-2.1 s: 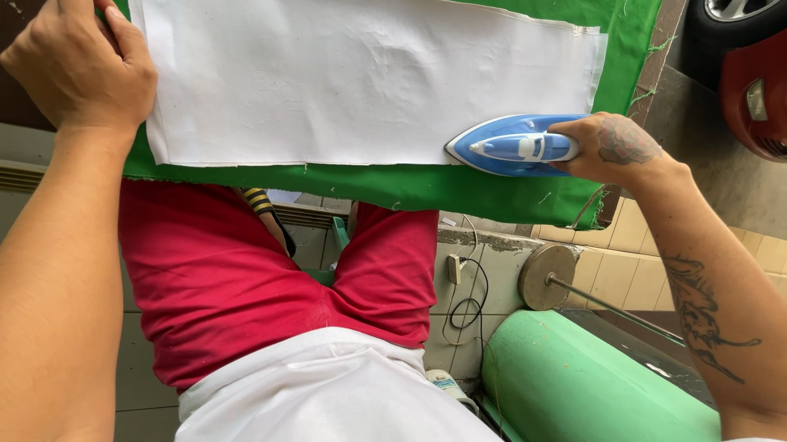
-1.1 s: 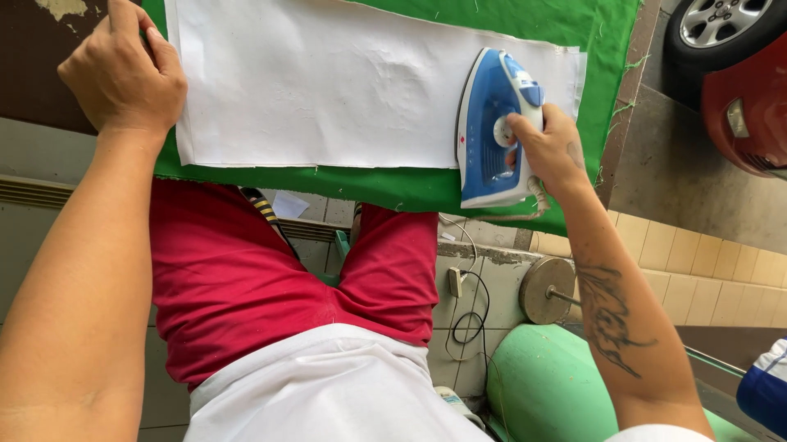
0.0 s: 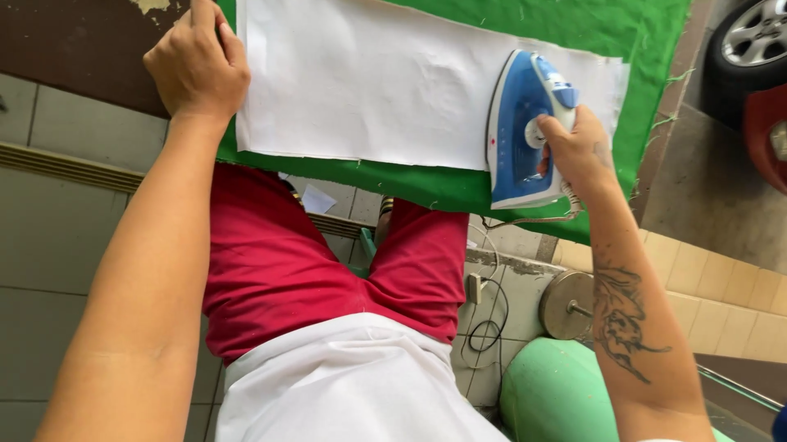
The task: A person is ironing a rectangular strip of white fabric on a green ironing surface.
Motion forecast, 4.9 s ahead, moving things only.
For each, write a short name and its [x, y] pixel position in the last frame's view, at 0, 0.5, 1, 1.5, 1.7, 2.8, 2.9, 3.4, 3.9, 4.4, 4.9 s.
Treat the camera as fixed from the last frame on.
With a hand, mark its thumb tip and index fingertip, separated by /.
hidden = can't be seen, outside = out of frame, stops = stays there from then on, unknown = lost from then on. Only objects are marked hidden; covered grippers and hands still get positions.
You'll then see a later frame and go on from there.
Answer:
blue and white steam iron: [531, 130] [530, 171] [530, 108] [444, 122] [411, 114] [297, 72] [303, 58] [332, 84] [350, 38] [404, 60] [481, 57]
stiff white fabric strip: [421, 88] [421, 88] [421, 88] [421, 88] [421, 88] [421, 88] [421, 88] [421, 88] [461, 70] [490, 65] [439, 75]
left hand: [219, 26]/[215, 29] [219, 18]/[215, 24] [219, 24]/[215, 28] [220, 20]/[217, 26] [224, 26]/[220, 29] [191, 17]/[193, 26] [193, 18]/[195, 26] [217, 24]/[218, 28] [286, 47]/[268, 62] [277, 36]/[243, 24] [308, 32]/[306, 22]
right hand: [542, 118]/[553, 126] [543, 167]/[550, 177] [542, 84]/[555, 94] [453, 115]/[468, 122] [414, 108]/[432, 109] [299, 68]/[325, 70] [301, 49]/[323, 49] [335, 78]/[359, 81] [354, 22]/[371, 19] [412, 42]/[426, 52] [497, 39]/[499, 48]

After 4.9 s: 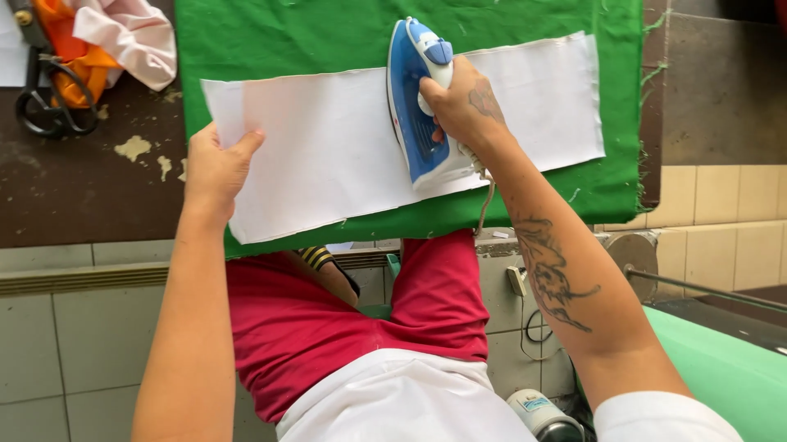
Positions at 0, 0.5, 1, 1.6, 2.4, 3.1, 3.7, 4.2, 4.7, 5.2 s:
blue and white steam iron: [421, 101] [466, 107] [519, 91] [553, 143] [450, 169] [427, 149] [484, 85] [589, 114] [627, 174] [707, 58]
stiff white fabric strip: [381, 138] [422, 135] [449, 128] [444, 137] [497, 128] [541, 121] [553, 159] [550, 188] [467, 220] [355, 245]
left hand: [261, 133]/[260, 122] [277, 142]/[281, 160] [285, 155]/[280, 169] [287, 161]/[289, 152] [303, 185]/[311, 182] [317, 187]/[327, 185] [355, 230]/[356, 226] [336, 268]/[320, 305] [263, 263]/[263, 293] [153, 293]/[150, 281]
right hand: [428, 82]/[436, 85] [473, 84]/[480, 91] [532, 62]/[540, 66] [568, 146]/[574, 134] [455, 177]/[465, 160] [433, 154]/[444, 144] [490, 44]/[496, 58] [606, 98]/[610, 92] [634, 154]/[643, 166] [650, 96]/[706, 87]

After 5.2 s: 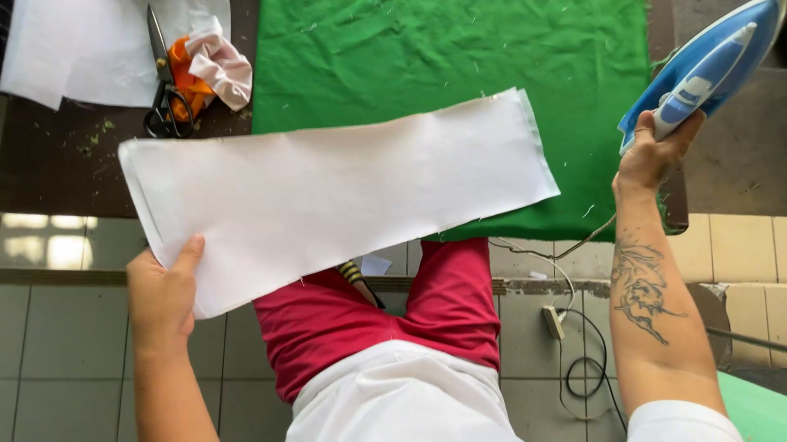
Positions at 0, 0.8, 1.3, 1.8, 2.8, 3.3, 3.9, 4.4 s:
blue and white steam iron: [698, 76] [658, 148] stops
stiff white fabric strip: [344, 196] [322, 186] [323, 184] [268, 226] outside outside stops
black-handled scissors: [165, 86] [165, 86] [165, 86] [165, 86] [165, 86] [165, 66] [277, 24] outside
left hand: [198, 238]/[198, 233] [172, 242]/[172, 232] [159, 238]/[136, 217] [21, 330]/[7, 321] [218, 67]/[180, 42] [219, 102]/[153, 70] [302, 39]/[263, 5] outside
right hand: [647, 112]/[700, 101] [548, 226]/[565, 223] [492, 229]/[487, 241] [426, 207]/[426, 202] outside/[475, 2] [463, 153]/[469, 135] stops

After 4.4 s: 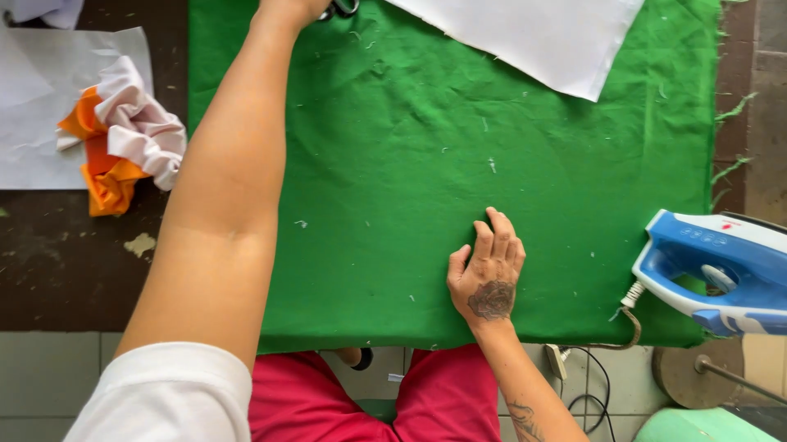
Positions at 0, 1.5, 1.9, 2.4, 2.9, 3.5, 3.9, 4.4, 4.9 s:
white and orange fabric piece: [125, 135] [336, 127] [248, 15] [248, 15] [248, 15] [173, 102] outside outside outside
thin white interfacing sheet: [43, 110] [43, 110] [43, 110] [160, 116] [59, 64] [11, 102] outside stops
left hand: [352, 17]/[329, 4] [325, 99]/[325, 99] [281, 87]/[200, 40] [248, 159]/[253, 161] [262, 32]/[273, 60] [337, 100]/[335, 129] [260, 336]/[250, 374] outside outside
right hand: [468, 251]/[475, 226] [468, 251]/[478, 231] [469, 251]/[478, 230] [469, 248]/[478, 228] [469, 248]/[478, 224] [470, 244]/[478, 220] [467, 236]/[477, 214] outside outside

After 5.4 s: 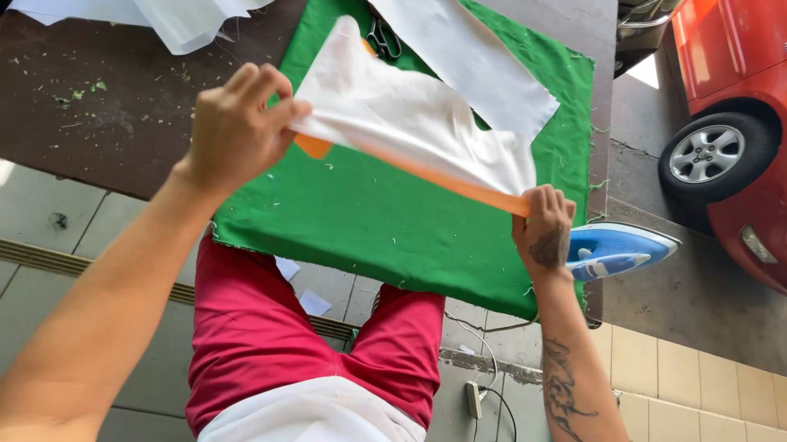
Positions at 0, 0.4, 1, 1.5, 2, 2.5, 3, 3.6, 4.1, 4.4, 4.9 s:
white and orange fabric piece: [412, 123] [388, 207] [400, 233] [428, 139] [394, 200] [385, 201] [385, 201] [388, 199] [386, 191] stops
left hand: [308, 109]/[304, 109] [245, 174]/[243, 171] [300, 163]/[288, 165] [242, 49]/[222, 32] [247, 186]/[236, 169] [426, 246]/[438, 236] [505, 304]/[517, 271] [289, 126]/[284, 123] unknown
right hand: [518, 205]/[525, 205] [494, 283]/[492, 281] [544, 309]/[545, 300] [611, 224]/[624, 215] [507, 287]/[522, 273] [558, 264]/[591, 275] [567, 272]/[591, 272] [498, 206]/[509, 197] [501, 195]/[518, 180] [506, 231]/[509, 218] [517, 277]/[520, 283]

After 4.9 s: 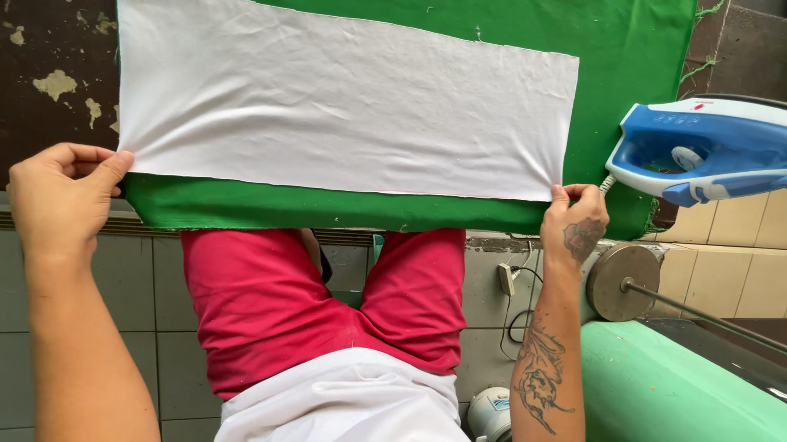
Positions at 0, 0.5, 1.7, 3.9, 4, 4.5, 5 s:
white and orange fabric piece: [347, 104] [368, 131] stops
thin white interfacing sheet: hidden hidden hidden hidden hidden [151, 330] [185, 318]
left hand: [132, 155]/[120, 160] [127, 161]/[92, 141] [332, 146]/[321, 81] unknown
right hand: [561, 187]/[565, 196] [559, 190]/[577, 182] [518, 92]/[553, 60] outside/[67, 384] outside/[33, 434] [345, 283]/[327, 283] [341, 293]/[331, 288]

